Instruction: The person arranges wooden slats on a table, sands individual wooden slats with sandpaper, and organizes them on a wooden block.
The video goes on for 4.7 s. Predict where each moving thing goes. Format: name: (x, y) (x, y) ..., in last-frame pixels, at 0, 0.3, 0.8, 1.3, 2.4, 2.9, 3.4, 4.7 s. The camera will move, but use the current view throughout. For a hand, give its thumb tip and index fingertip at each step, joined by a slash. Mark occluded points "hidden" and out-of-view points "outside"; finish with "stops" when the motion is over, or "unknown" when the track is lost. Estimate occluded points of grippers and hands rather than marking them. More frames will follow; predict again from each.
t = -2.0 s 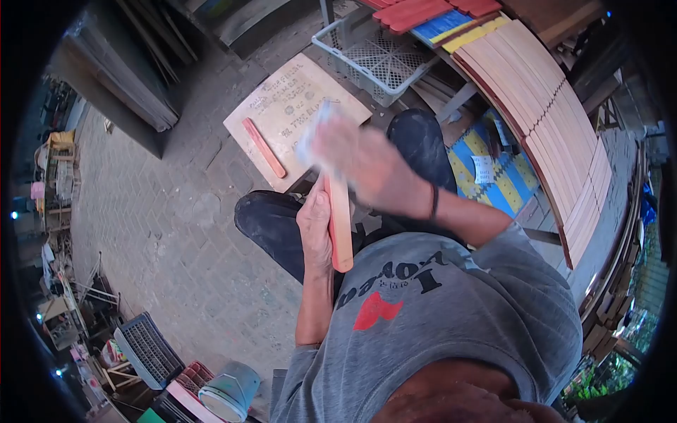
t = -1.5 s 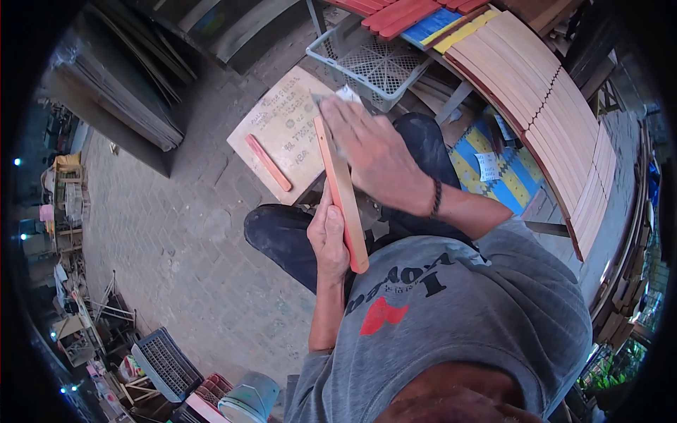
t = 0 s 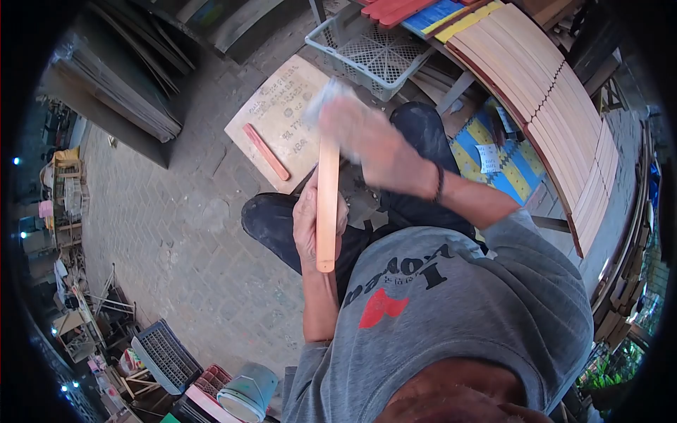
wooden slat with sanded face and red edges: (328, 192) (330, 191) (325, 177) (315, 178) (297, 175) (357, 164) (369, 168) (354, 178)
folded sandpaper with white printed backing: (328, 109) (330, 110) (312, 162) (315, 222) (361, 158) (383, 138) (399, 93) (346, 93)
left hand: (307, 190)/(329, 165) (312, 185)/(330, 161) (304, 176)/(316, 158) (298, 179)/(311, 155) (309, 171)/(295, 160) (299, 201)/(312, 179) (371, 197)/(382, 180) (369, 205)/(349, 167)
right hand: (358, 147)/(324, 122) (350, 154)/(321, 135) (346, 187)/(309, 179) (346, 235)/(312, 234) (375, 154)/(358, 145) (399, 129)/(385, 133) (417, 95)/(400, 85) (359, 128)/(336, 97)

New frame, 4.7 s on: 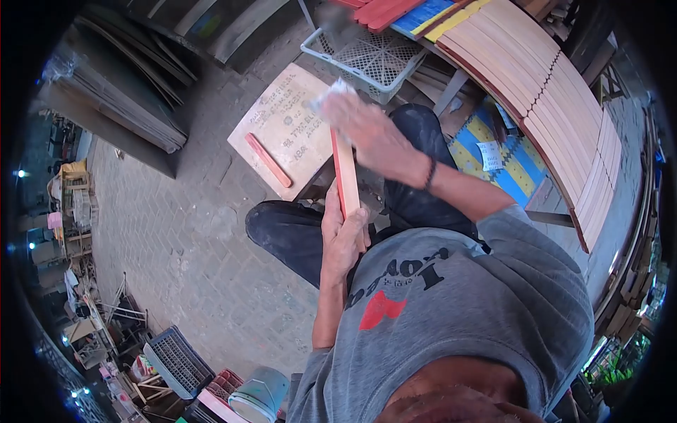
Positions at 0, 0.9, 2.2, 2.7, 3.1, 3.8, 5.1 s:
wooden slat with sanded face and red edges: (347, 184) (345, 189) (336, 198) (357, 196) (356, 197) (356, 198) (340, 191)
folded sandpaper with white printed backing: (334, 102) (334, 116) (322, 169) (343, 119) (350, 114) (340, 114) (339, 106)
left hand: (363, 209)/(343, 173) (361, 212)/(342, 179) (350, 211)/(340, 184) (370, 214)/(357, 184) (367, 217)/(356, 188) (371, 215)/(358, 184) (353, 222)/(344, 184)
right hand: (350, 135)/(325, 106) (349, 147)/(329, 119) (345, 193)/(321, 178) (355, 149)/(337, 124) (354, 155)/(336, 130) (357, 144)/(337, 122) (358, 138)/(327, 114)

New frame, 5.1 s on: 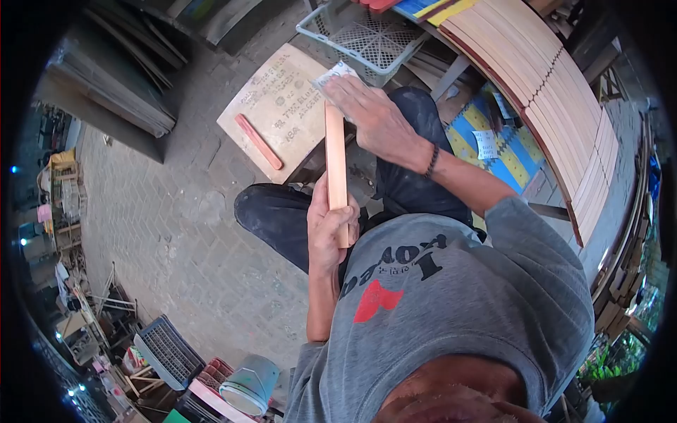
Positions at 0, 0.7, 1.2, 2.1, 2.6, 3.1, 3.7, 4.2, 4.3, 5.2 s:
wooden slat with sanded face and red edges: (336, 172) (336, 174) (332, 174) (322, 161) (320, 172) (312, 166) (316, 162) (310, 173) (314, 170) (321, 171)
folded sandpaper with white printed backing: (337, 84) (332, 88) (326, 97) (307, 146) (309, 109) (304, 135) (308, 201) (305, 220) (305, 170) (315, 110)
left hand: (350, 205)/(340, 165) (350, 204)/(337, 164) (340, 204)/(341, 165) (304, 181)/(322, 164) (301, 178)/(322, 168) (300, 182)/(314, 173) (285, 195)/(299, 182) (296, 199)/(307, 184) (300, 181)/(315, 175) (304, 180)/(324, 174)
right hand: (356, 117)/(325, 91) (351, 126)/(320, 104) (356, 130)/(323, 109) (337, 165)/(305, 154) (336, 138)/(304, 120) (336, 165)/(304, 153) (334, 200)/(306, 192) (336, 225)/(307, 221) (338, 182)/(305, 180) (342, 134)/(310, 118)

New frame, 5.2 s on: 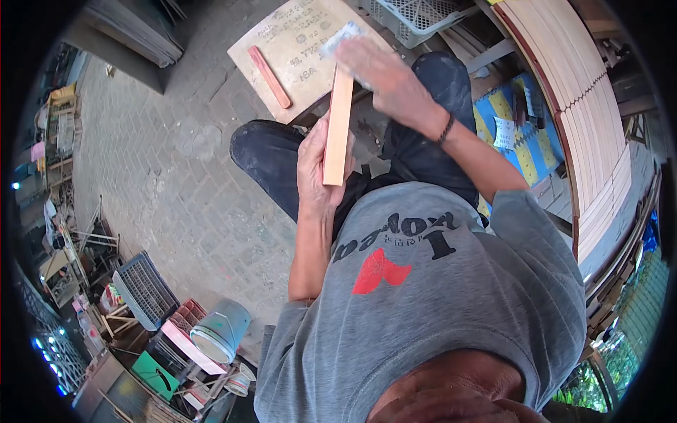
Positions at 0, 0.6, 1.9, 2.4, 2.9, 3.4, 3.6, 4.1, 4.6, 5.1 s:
wooden slat with sanded face and red edges: (340, 114) (329, 122) (407, 84) (409, 50) (558, 42) (535, 18) (532, 6) outside outside outside
folded sandpaper with white printed backing: (346, 48) (379, 20) (344, 48) stops
left hand: (318, 120)/(342, 118) (299, 144)/(339, 121) (380, 138)/(384, 145) (429, 141)/(429, 138) (383, 147)/(387, 150) (384, 144)/(385, 147) (384, 147)/(382, 147) (389, 154)/(385, 151) unknown
right hand: (369, 80)/(338, 55) (379, 37)/(364, 16) (469, 15)/(449, 30) (426, 97)/(449, 61) (570, 76)/(584, 67) (550, 46)/(559, 39) (545, 26)/(550, 9) outside outside outside

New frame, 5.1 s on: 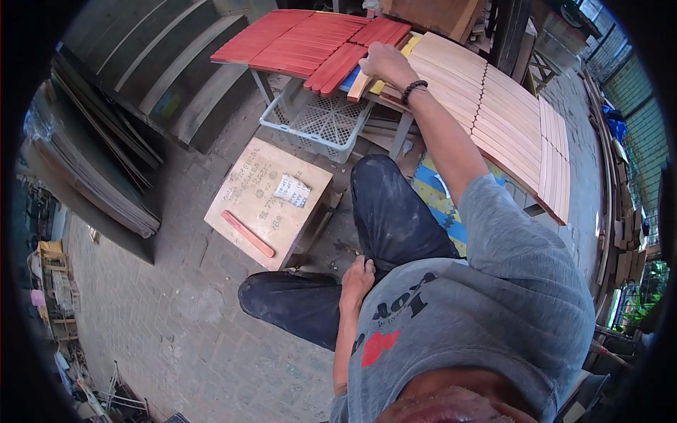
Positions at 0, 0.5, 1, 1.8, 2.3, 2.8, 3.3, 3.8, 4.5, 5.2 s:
bunch of three long red-painted slats: (335, 68) (335, 68) (335, 68) (335, 68) (335, 68) (336, 68) (339, 68) (337, 73) (340, 69) (307, 94)
left hand: (369, 259)/(365, 260) (369, 259)/(366, 262) (367, 260)/(364, 263) (278, 162)/(284, 161) (277, 88)/(287, 98) (319, 75)/(322, 85) (312, 77)/(318, 87) (317, 82)/(319, 90) (347, 90)/(314, 83) (315, 119)/(292, 122)
right hand: (365, 59)/(376, 63) (364, 101)/(367, 115) (363, 90)/(350, 94) (360, 83)/(348, 83) (364, 84)/(346, 85) (360, 96)/(339, 103) (360, 94)/(340, 106) (355, 93)/(344, 104) (363, 90)/(350, 102) (366, 89)/(345, 104)

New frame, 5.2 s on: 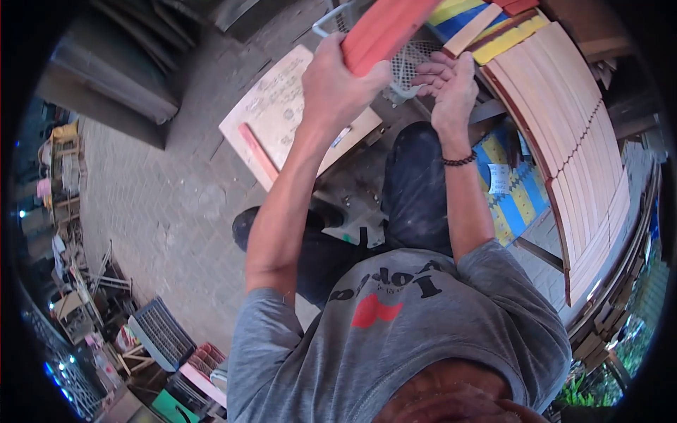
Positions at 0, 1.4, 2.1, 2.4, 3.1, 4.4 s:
bunch of three long red-painted slats: (387, 27) (282, 144) stops
bunch of short red-painted slats: (516, 4) (516, 4) (516, 4) (516, 4) outside outside
left hand: (388, 69)/(352, 58) (283, 180)/(313, 159) (303, 133)/(277, 108) (294, 135)/(270, 116) (293, 133)/(269, 119) (294, 136)/(271, 122)
right hand: (471, 55)/(433, 56) (417, 93)/(411, 92) (427, 73)/(422, 56) outside outside outside

